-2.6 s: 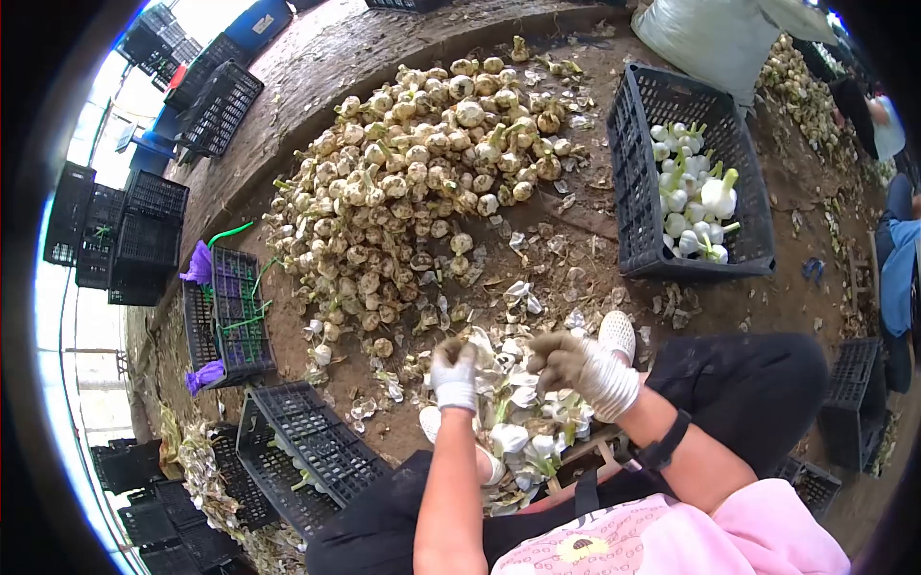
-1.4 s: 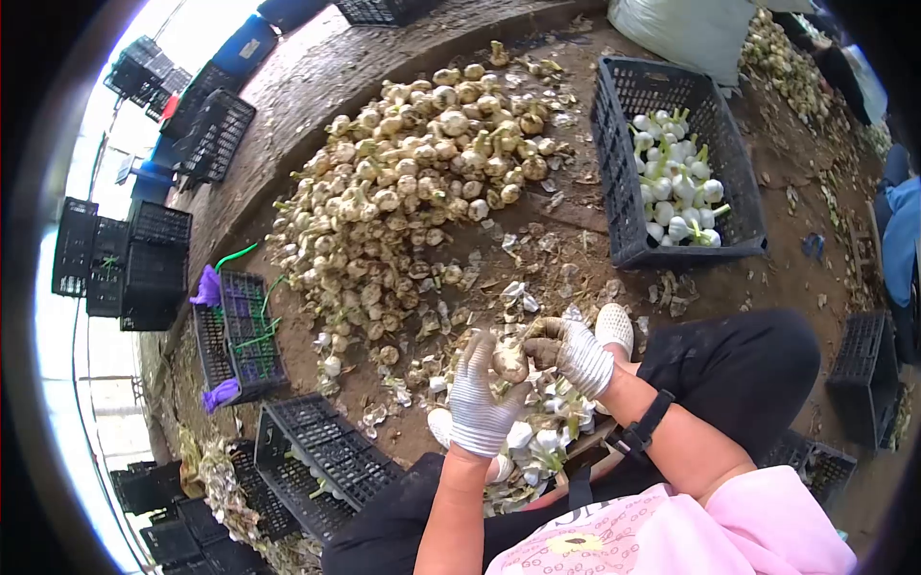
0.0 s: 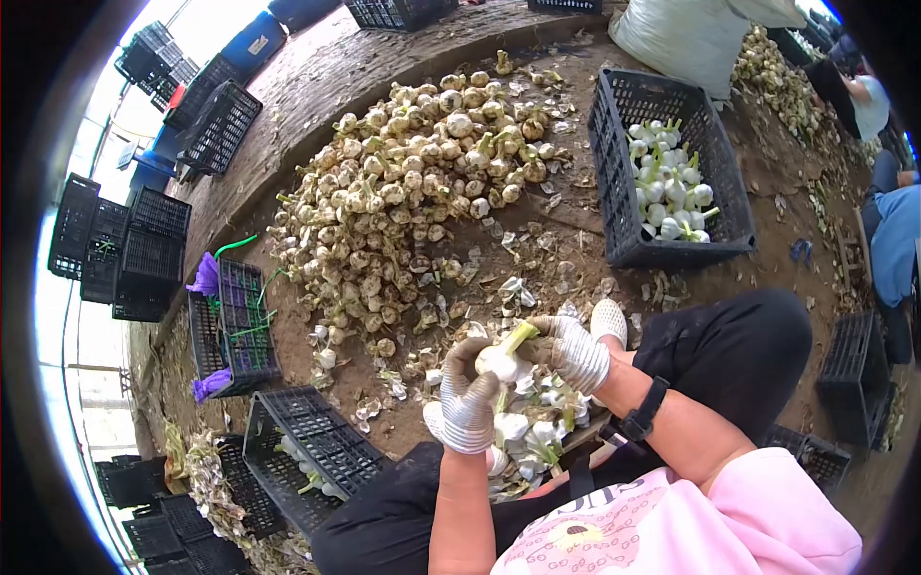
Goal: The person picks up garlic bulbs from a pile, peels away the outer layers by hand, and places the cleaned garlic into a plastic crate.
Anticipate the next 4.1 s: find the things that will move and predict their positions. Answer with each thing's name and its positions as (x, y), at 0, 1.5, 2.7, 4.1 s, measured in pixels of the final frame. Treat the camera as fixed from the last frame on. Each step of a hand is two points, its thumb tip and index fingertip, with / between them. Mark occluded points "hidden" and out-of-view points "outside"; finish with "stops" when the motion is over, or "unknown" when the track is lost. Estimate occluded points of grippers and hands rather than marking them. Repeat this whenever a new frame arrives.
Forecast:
garlic bulb: (499, 362) (512, 364) (649, 165) hidden
left hand: (496, 373)/(481, 343) (466, 364)/(466, 362) (437, 294)/(417, 297) (445, 409)/(420, 395)
right hand: (519, 349)/(510, 336) (525, 378)/(501, 348) (532, 341)/(518, 320) (438, 375)/(428, 379)

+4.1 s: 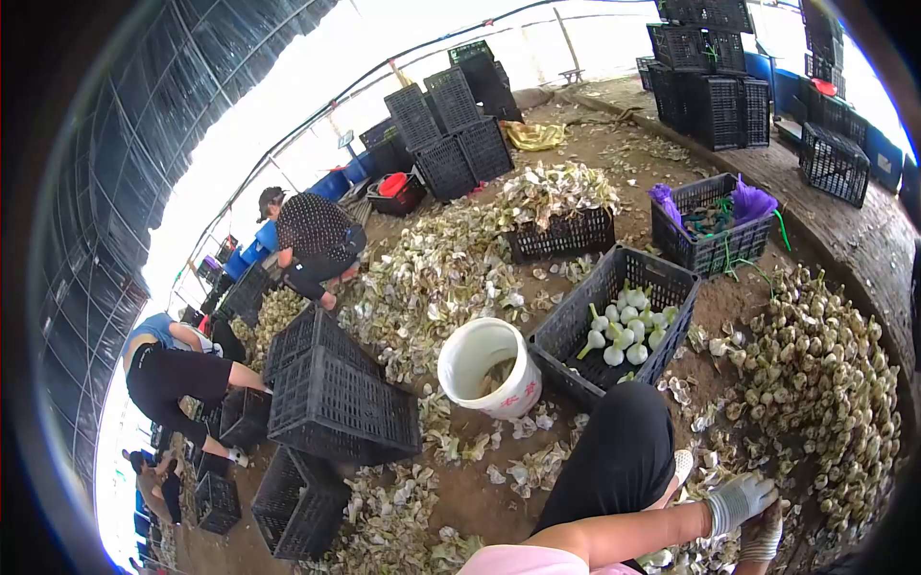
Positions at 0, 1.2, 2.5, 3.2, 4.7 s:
garlic bulb: hidden (777, 512) (772, 528) (770, 536) (785, 538)
left hand: (758, 509)/(772, 490) (766, 534)/(777, 492) (770, 525)/(778, 517) (781, 518)/(780, 514) (775, 530)/(786, 521)
right hand: (778, 500)/(770, 489) (771, 526)/(779, 517) (763, 530)/(771, 521) (764, 545)/(770, 525) (788, 549)/(795, 527)

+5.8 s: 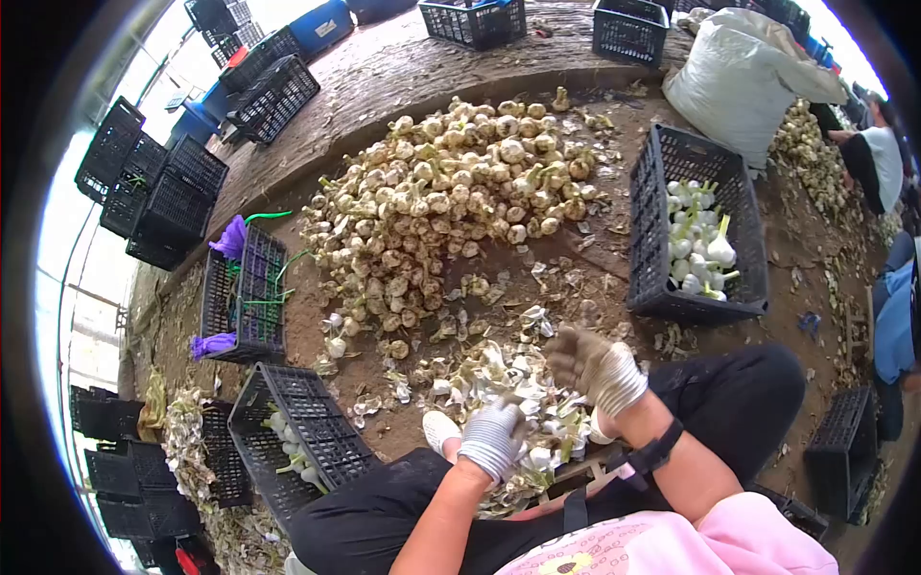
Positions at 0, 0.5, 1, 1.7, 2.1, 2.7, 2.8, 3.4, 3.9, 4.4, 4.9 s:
garlic bulb: hidden hidden (490, 255) (505, 393) (494, 389) (487, 391) (486, 387) (518, 375) (515, 399) (528, 377) (688, 224)
left hand: (526, 432)/(521, 413) (451, 218)/(435, 192) (502, 251)/(494, 236) (522, 404)/(502, 372) (507, 398)/(488, 370) (490, 381)/(488, 369) (465, 374)/(473, 364) (503, 390)/(487, 372) (480, 391)/(479, 388) (449, 390)/(446, 391) (453, 348)/(436, 337)
right hand: (574, 331)/(561, 326) (520, 357)/(511, 350) (554, 332)/(548, 323) (511, 372)/(510, 365) (509, 376)/(501, 368) (505, 403)/(497, 394) (510, 384)/(504, 376) (520, 391)/(519, 366) (525, 410)/(509, 385) (531, 388)/(517, 387) (547, 356)/(534, 358)

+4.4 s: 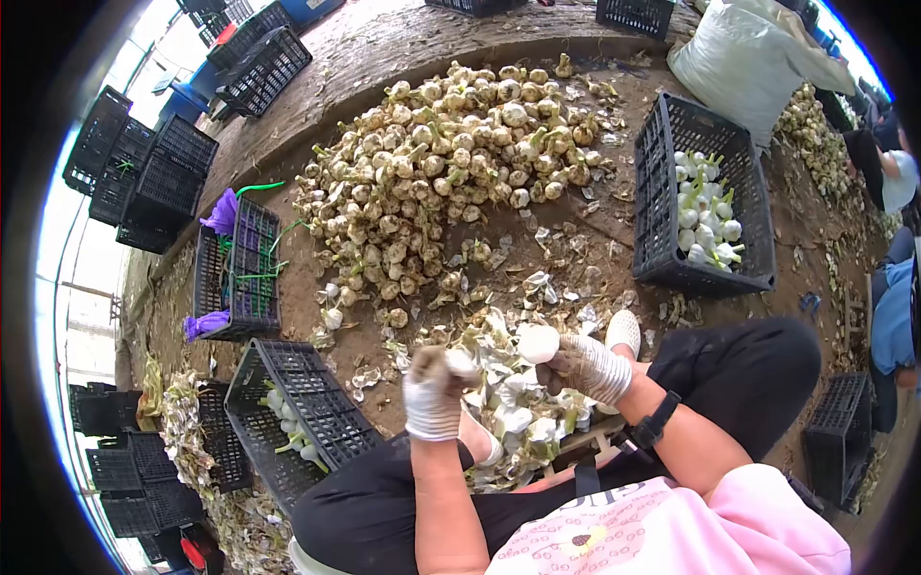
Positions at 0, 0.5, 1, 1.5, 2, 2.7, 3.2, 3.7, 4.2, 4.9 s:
garlic bulb: (538, 344) (702, 191) hidden hidden hidden hidden hidden hidden hidden hidden
garlic bulb: hidden hidden (468, 261) (548, 322) (556, 351) (560, 364) (541, 353) (532, 351) (535, 358) (523, 380)
left hand: (459, 359)/(455, 360) (456, 314)/(438, 304) (465, 281)/(458, 273) (539, 354)/(515, 309) (547, 371)/(541, 340) (543, 377)/(522, 350) (548, 371)/(506, 343) (489, 360)/(503, 334) (514, 360)/(513, 331) (486, 351)/(516, 350)
right hand: (545, 355)/(529, 354) (559, 322)/(544, 324) (548, 322)/(542, 319) (557, 325)/(549, 319) (558, 340)/(540, 331) (552, 375)/(535, 354) (550, 358)/(539, 350) (550, 364)/(540, 356) (554, 358)/(542, 334) (574, 316)/(566, 315)

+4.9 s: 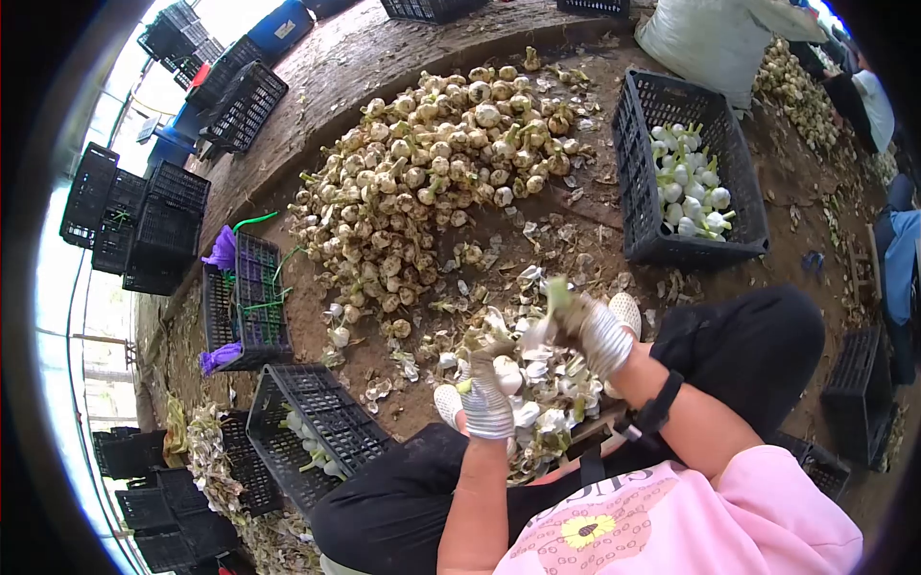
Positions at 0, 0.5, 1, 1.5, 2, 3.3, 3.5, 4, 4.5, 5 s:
garlic bulb: (502, 374) (524, 342) (532, 352) (529, 354) (532, 351) (704, 168) (661, 152) hidden hidden hidden
garlic bulb: hidden hidden hidden hidden hidden hidden hidden hidden (509, 308) (534, 338)
left hand: (471, 350)/(502, 346) (495, 367)/(497, 326) (519, 364)/(519, 355) (518, 368)/(520, 366) (527, 351)/(513, 345) (500, 351)/(490, 341) (423, 336)/(420, 339) (415, 296)/(394, 296) (513, 314)/(496, 301) (548, 353)/(522, 324)
right hand: (558, 306)/(551, 306) (528, 358)/(520, 333) (537, 372)/(535, 345) (538, 351)/(519, 335) (540, 333)/(523, 332) (576, 280)/(564, 287) (523, 331)/(515, 344) (542, 324)/(538, 331) (531, 317)/(534, 297) (546, 313)/(541, 316)

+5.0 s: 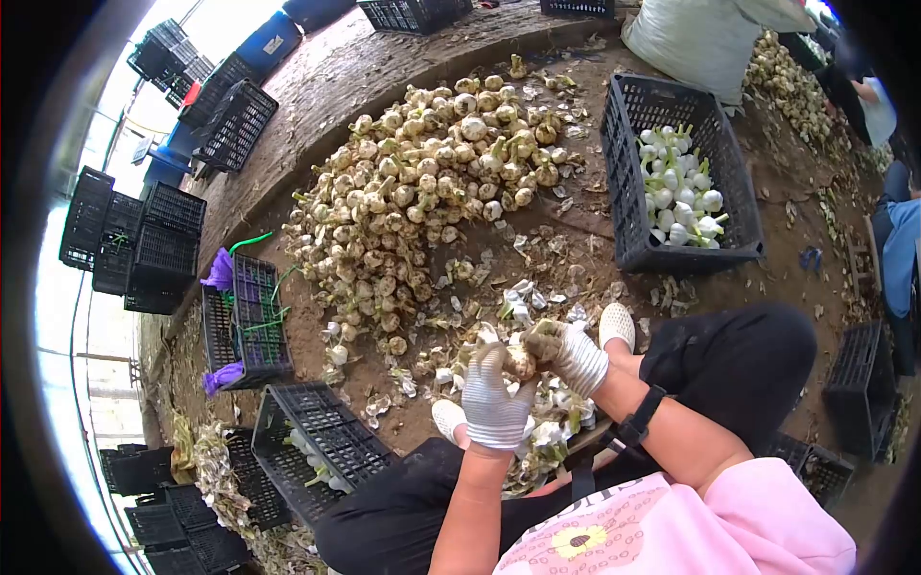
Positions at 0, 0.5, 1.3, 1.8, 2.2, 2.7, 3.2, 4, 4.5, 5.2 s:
garlic bulb: (518, 362) (497, 373) (510, 362) (514, 371) (510, 371) (510, 366) (505, 368) hidden hidden hidden
garlic bulb: hidden hidden hidden hidden hidden hidden hidden hidden (409, 313) (524, 360)
left hand: (533, 376)/(505, 350) (477, 370)/(481, 353) (487, 387)/(478, 344) (491, 377)/(490, 374) (481, 377)/(482, 375) (465, 376)/(458, 371) (490, 362)/(498, 348) (387, 344)/(377, 352) (419, 308)/(402, 306) (540, 375)/(514, 337)
right hand: (529, 337)/(526, 339) (521, 361)/(512, 352) (513, 380)/(505, 353) (513, 385)/(510, 362) (522, 384)/(506, 364) (528, 373)/(512, 349) (531, 379)/(512, 349) (515, 352)/(505, 347) (523, 351)/(519, 341) (529, 336)/(530, 335)

